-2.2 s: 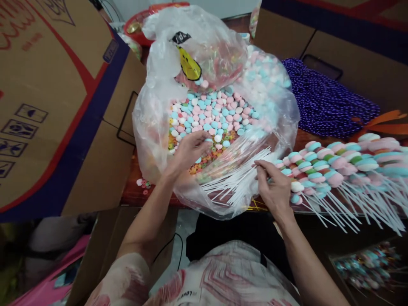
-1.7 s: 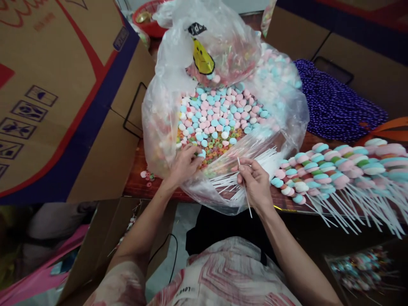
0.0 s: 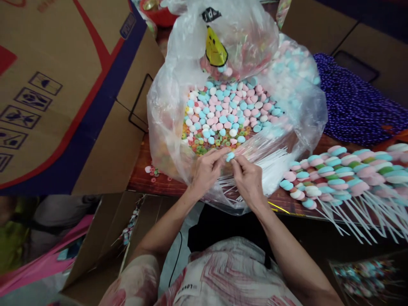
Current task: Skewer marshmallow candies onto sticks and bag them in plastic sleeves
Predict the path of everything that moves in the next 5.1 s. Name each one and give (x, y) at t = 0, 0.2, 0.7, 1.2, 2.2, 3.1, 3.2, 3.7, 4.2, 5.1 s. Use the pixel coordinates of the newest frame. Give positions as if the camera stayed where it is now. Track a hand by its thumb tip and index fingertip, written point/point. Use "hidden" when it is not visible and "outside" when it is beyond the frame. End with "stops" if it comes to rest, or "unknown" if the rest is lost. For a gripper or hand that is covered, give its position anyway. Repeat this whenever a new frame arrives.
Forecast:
white plastic stick: (237, 165) (246, 163) (242, 165) (242, 161) (239, 161) (231, 163) (230, 164) (224, 161) (227, 161) (233, 162)
blue and white marshmallow: (230, 157) (241, 156) (235, 156) (236, 154) (233, 154) (226, 155) (226, 155) (222, 155) (224, 155) (230, 156)
left hand: (225, 154)/(232, 149) (228, 148)/(235, 145) (224, 145)/(229, 146) (224, 145)/(230, 145) (227, 149)/(221, 145) (225, 149)/(224, 145) (225, 149)/(224, 145) (219, 149)/(221, 147) (221, 151)/(223, 149) (208, 143)/(214, 142)
right hand: (234, 161)/(232, 169) (244, 163)/(240, 169) (241, 165)/(235, 162) (242, 164)/(235, 162) (240, 165)/(233, 164) (233, 166)/(229, 172) (231, 167)/(228, 173) (225, 163)/(223, 171) (225, 160)/(225, 169) (233, 163)/(231, 171)

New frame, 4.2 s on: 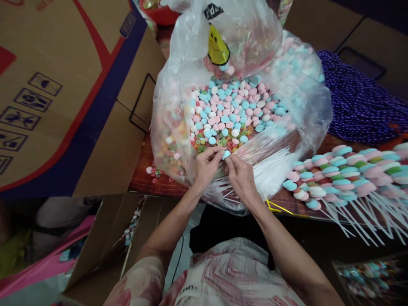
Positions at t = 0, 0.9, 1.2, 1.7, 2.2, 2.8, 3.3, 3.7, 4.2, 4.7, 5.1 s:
white plastic stick: (229, 162) (236, 163) (240, 166) (245, 167) (248, 171) (248, 171) (243, 171) (240, 168) (233, 171) (240, 167) (241, 168)
blue and white marshmallow: (226, 155) (232, 157) (237, 160) (242, 160) (245, 166) (245, 165) (240, 165) (236, 162) (230, 165) (237, 161) (238, 163)
orange gummy ring: (224, 151) (230, 152) (234, 155) (240, 155) (242, 161) (242, 160) (236, 159) (233, 157) (229, 160) (234, 157) (236, 158)
blue and white marshmallow: hidden hidden (244, 139) (244, 139) (236, 145) (234, 148) (228, 145) (229, 148) (227, 156) (232, 153) (234, 154)
left hand: (223, 151)/(225, 149) (210, 143)/(216, 142) (215, 138)/(219, 138) (236, 134)/(234, 143) (232, 141)/(234, 144) (230, 151)/(235, 147) (229, 149)/(230, 142) (226, 150)/(231, 143) (221, 159)/(230, 153) (216, 146)/(224, 140) (218, 144)/(223, 145)
right hand: (227, 160)/(227, 170) (235, 164)/(233, 171) (239, 167)/(237, 176) (245, 167)/(241, 175) (247, 174)/(244, 181) (248, 174)/(246, 181) (243, 174)/(241, 181) (239, 170)/(238, 179) (233, 171)/(233, 181) (239, 168)/(241, 179) (240, 169)/(242, 180)

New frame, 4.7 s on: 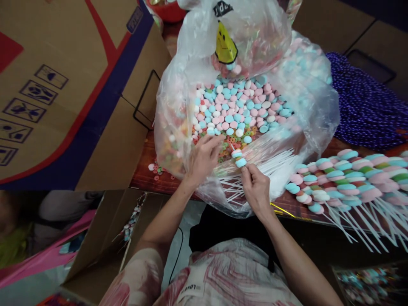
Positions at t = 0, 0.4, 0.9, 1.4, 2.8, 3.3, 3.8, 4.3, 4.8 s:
green gummy ring: hidden hidden (229, 147) (227, 146) (237, 146) stops
left hand: (221, 146)/(229, 141) (222, 145)/(227, 146) (229, 148)/(228, 148) (226, 143)/(225, 142) (220, 136)/(229, 133) (230, 136)/(235, 131) (224, 138)/(225, 142) (222, 140)/(227, 137) (225, 144)/(229, 142)

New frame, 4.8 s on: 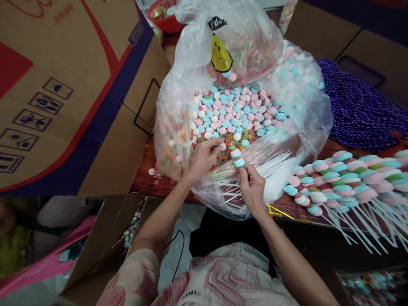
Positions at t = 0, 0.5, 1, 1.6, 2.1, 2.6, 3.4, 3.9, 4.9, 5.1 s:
white plastic stick: (243, 168) (243, 168) (241, 168) (238, 169) (238, 169) (238, 169) (237, 170) (239, 172) (378, 211) hidden
blue and white marshmallow: (239, 162) (239, 162) (238, 162) (234, 164) (235, 164) (234, 164) (234, 164) (234, 166) (366, 197) (377, 198)
blue and white marshmallow: (236, 154) (235, 154) (234, 154) (229, 156) (230, 155) (231, 156) (232, 158) (229, 158) (352, 184) (364, 184)
green gummy ring: (233, 149) (233, 149) (232, 149) (225, 152) (227, 151) (228, 152) (231, 156) (227, 155) hidden hidden
pink and white marshmallow: (222, 146) (222, 145) (222, 146) (220, 143) (224, 146) (226, 147) (230, 153) (223, 151) (341, 171) (349, 172)
left hand: (223, 147)/(226, 145) (221, 144)/(224, 148) (222, 147)/(225, 146) (224, 146)/(221, 141) (221, 150)/(225, 143) (223, 150)/(227, 144) (229, 156)/(233, 152) (224, 156)/(224, 148) (229, 162)/(232, 157) (230, 160)/(232, 157)
right hand: (242, 168)/(240, 178) (241, 169)/(240, 178) (240, 169)/(240, 178) (237, 171)/(236, 179) (237, 170)/(237, 180) (237, 170)/(238, 181) (237, 170)/(236, 179) (240, 176)/(231, 174) (385, 211)/(376, 210) (375, 212)/(372, 203)

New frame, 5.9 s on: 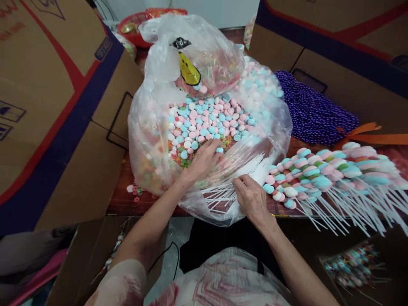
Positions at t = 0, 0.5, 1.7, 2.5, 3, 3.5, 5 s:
white plastic stick: (237, 179) (268, 176) (248, 190) (217, 179) (215, 174) (210, 173) (218, 169)
blue and white marshmallow: (220, 150) (216, 143) (202, 157) (201, 159) (204, 160) (202, 163) (212, 165)
left hand: (216, 152)/(221, 148) (215, 144)/(220, 140) (200, 156)/(206, 155) (202, 162)/(205, 158) (206, 164)/(207, 156) (202, 165)/(205, 159) (209, 157)/(204, 154)
right hand: (239, 183)/(233, 186) (277, 178)/(276, 174) (248, 192)/(243, 195) (222, 184)/(216, 183) (218, 179)/(210, 177) (212, 177)/(205, 177) (217, 171)/(215, 176)

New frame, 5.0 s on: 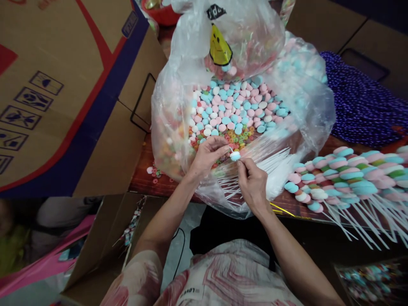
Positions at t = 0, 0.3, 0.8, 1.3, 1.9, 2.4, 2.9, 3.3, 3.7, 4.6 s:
white plastic stick: (240, 162) (239, 162) (245, 166) (249, 168) (247, 168) (245, 166) (244, 168) (244, 169) (244, 168) (240, 164)
blue and white marshmallow: (235, 156) (234, 157) (241, 160) (245, 162) (243, 162) (241, 161) (240, 162) (240, 163) (240, 163) (235, 159)
red gummy ring: hidden hidden hidden hidden (223, 136) (155, 162) (154, 160) hidden hidden hidden
left hand: (233, 148)/(227, 145) (231, 147)/(225, 147) (223, 146)/(223, 143) (234, 146)/(237, 149) (224, 139)/(223, 135) (157, 166)/(159, 164) (154, 161)/(157, 158) (224, 160)/(228, 159) (227, 148)/(231, 149) (229, 144)/(226, 142)
right hand: (239, 163)/(236, 169) (238, 163)/(235, 170) (245, 167)/(242, 173) (249, 170)/(245, 174) (247, 171)/(244, 174) (244, 170)/(243, 169) (243, 170)/(240, 172) (244, 171)/(239, 173) (244, 171)/(240, 173) (240, 168)/(234, 169)

